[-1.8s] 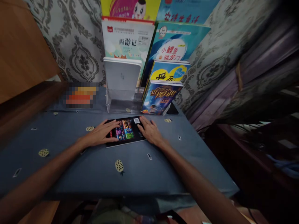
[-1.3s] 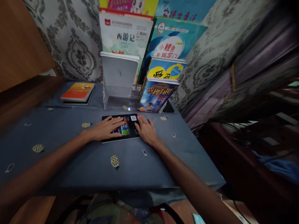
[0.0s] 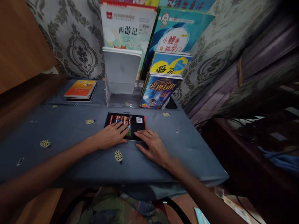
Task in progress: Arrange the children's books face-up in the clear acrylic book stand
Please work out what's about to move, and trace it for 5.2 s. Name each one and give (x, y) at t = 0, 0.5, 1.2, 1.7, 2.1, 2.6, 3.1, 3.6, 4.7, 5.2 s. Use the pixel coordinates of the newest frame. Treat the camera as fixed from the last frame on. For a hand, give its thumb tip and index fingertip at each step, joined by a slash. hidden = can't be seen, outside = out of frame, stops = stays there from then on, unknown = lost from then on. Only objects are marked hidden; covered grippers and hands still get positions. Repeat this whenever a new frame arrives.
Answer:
red folk culture book with mask cover and black back: (125, 127) (129, 126) (125, 104) (136, 118) (121, 134) (130, 126) stops
left hand: (128, 141)/(129, 130) (124, 125)/(124, 127) (119, 96)/(115, 105) (123, 112)/(128, 109) (123, 117)/(122, 119) (133, 121)/(136, 119) (125, 127)/(124, 119) (123, 126)/(123, 119) (120, 136)/(124, 129) (121, 121)/(123, 114)
right hand: (137, 143)/(133, 134) (143, 131)/(151, 112) (143, 119)/(142, 108) (139, 120)/(138, 119) (142, 135)/(140, 124) (137, 140)/(136, 140) (130, 133)/(128, 137) (130, 119)/(125, 112) (134, 117)/(129, 111) (123, 124)/(118, 116)

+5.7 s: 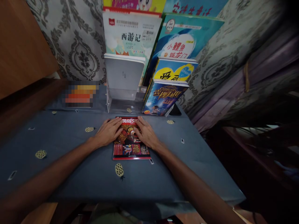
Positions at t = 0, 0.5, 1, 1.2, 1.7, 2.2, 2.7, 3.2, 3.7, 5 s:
red folk culture book with mask cover and black back: (130, 137) (131, 137) (128, 131) stops
left hand: (122, 129)/(124, 122) (115, 124)/(118, 122) (117, 125)/(120, 121) (119, 124)/(120, 119) (133, 120)/(139, 118) (135, 121)/(140, 120) (135, 144)/(145, 144) (134, 150)/(144, 148) (116, 126)/(121, 119) (125, 133)/(131, 126)
right hand: (134, 128)/(132, 121) (140, 126)/(136, 124) (136, 128)/(133, 123) (136, 128)/(133, 123) (136, 129)/(133, 123) (141, 127)/(134, 122) (141, 126)/(139, 116) (138, 127)/(136, 120) (137, 128)/(134, 122) (139, 128)/(135, 123)

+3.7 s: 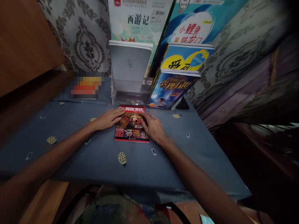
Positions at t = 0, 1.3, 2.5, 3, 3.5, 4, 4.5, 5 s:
red folk culture book with mask cover and black back: (132, 123) (132, 123) (132, 124) (132, 123) (130, 123) (131, 126) (131, 128) (124, 126)
left hand: (121, 118)/(126, 112) (129, 125)/(135, 118) (126, 121)/(125, 113) (122, 116)/(122, 108) (122, 112)/(121, 107) (122, 111)/(122, 107) (122, 111)/(123, 110) (118, 110)/(118, 105)
right hand: (141, 120)/(138, 114) (143, 120)/(139, 115) (135, 118)/(138, 110) (132, 120)/(135, 112) (135, 116)/(136, 107) (143, 107)/(144, 102) (143, 106)/(141, 106) (140, 110)/(142, 108)

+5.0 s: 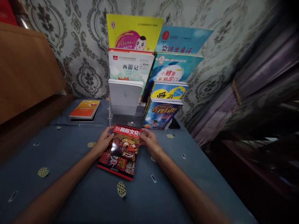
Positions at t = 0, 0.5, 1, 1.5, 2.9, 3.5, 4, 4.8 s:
red folk culture book with mask cover and black back: (121, 150) (121, 151) (122, 148) (123, 149) (125, 141) (124, 121) (126, 88) (128, 92)
left hand: (115, 134)/(115, 128) (137, 162)/(138, 148) (129, 139)/(132, 133) (130, 139)/(130, 133) (114, 117)/(117, 120) (111, 103)/(117, 106) (108, 76)/(112, 82) (112, 89)/(114, 86)
right hand: (136, 134)/(137, 131) (141, 133)/(141, 129) (140, 134)/(140, 129) (133, 141)/(130, 133) (139, 140)/(137, 134) (138, 127)/(135, 121) (139, 99)/(136, 93) (139, 102)/(136, 96)

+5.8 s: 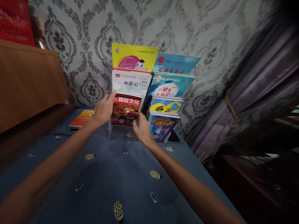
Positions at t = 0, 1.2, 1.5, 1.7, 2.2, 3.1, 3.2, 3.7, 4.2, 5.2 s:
left hand: (112, 101)/(117, 92) (112, 101)/(114, 104) (112, 101)/(115, 103) (113, 101)/(116, 103) (112, 101)/(115, 104) (97, 115)/(93, 112) (95, 118)/(91, 117) (93, 130)/(88, 122) (88, 133)/(88, 125) (84, 125)/(88, 123)
right hand: (134, 120)/(133, 114) (134, 116)/(135, 110) (134, 108)/(137, 100) (133, 109)/(137, 99) (133, 109)/(137, 99) (125, 131)/(124, 119) (125, 136)/(123, 125) (124, 156)/(120, 148) (124, 155)/(121, 150) (123, 158)/(118, 153)

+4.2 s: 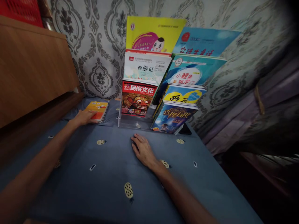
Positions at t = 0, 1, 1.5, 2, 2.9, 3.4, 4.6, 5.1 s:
orange and yellow paperback book: (94, 111) (94, 110) (99, 130) (98, 131) (118, 166) (136, 163) (137, 162) (135, 155)
left hand: (98, 121)/(97, 113) (94, 114)/(98, 111) (98, 127)/(103, 129) (98, 123)/(103, 122) (112, 149)/(113, 139) (127, 146)/(130, 137) (147, 204)/(154, 179) (125, 169)/(137, 163)
right hand: (133, 144)/(130, 139) (133, 146)/(128, 142) (133, 146)/(128, 141) (133, 146)/(128, 142) (137, 138)/(133, 133) (131, 148)/(126, 138) (146, 147)/(141, 140) (157, 139)/(154, 142)

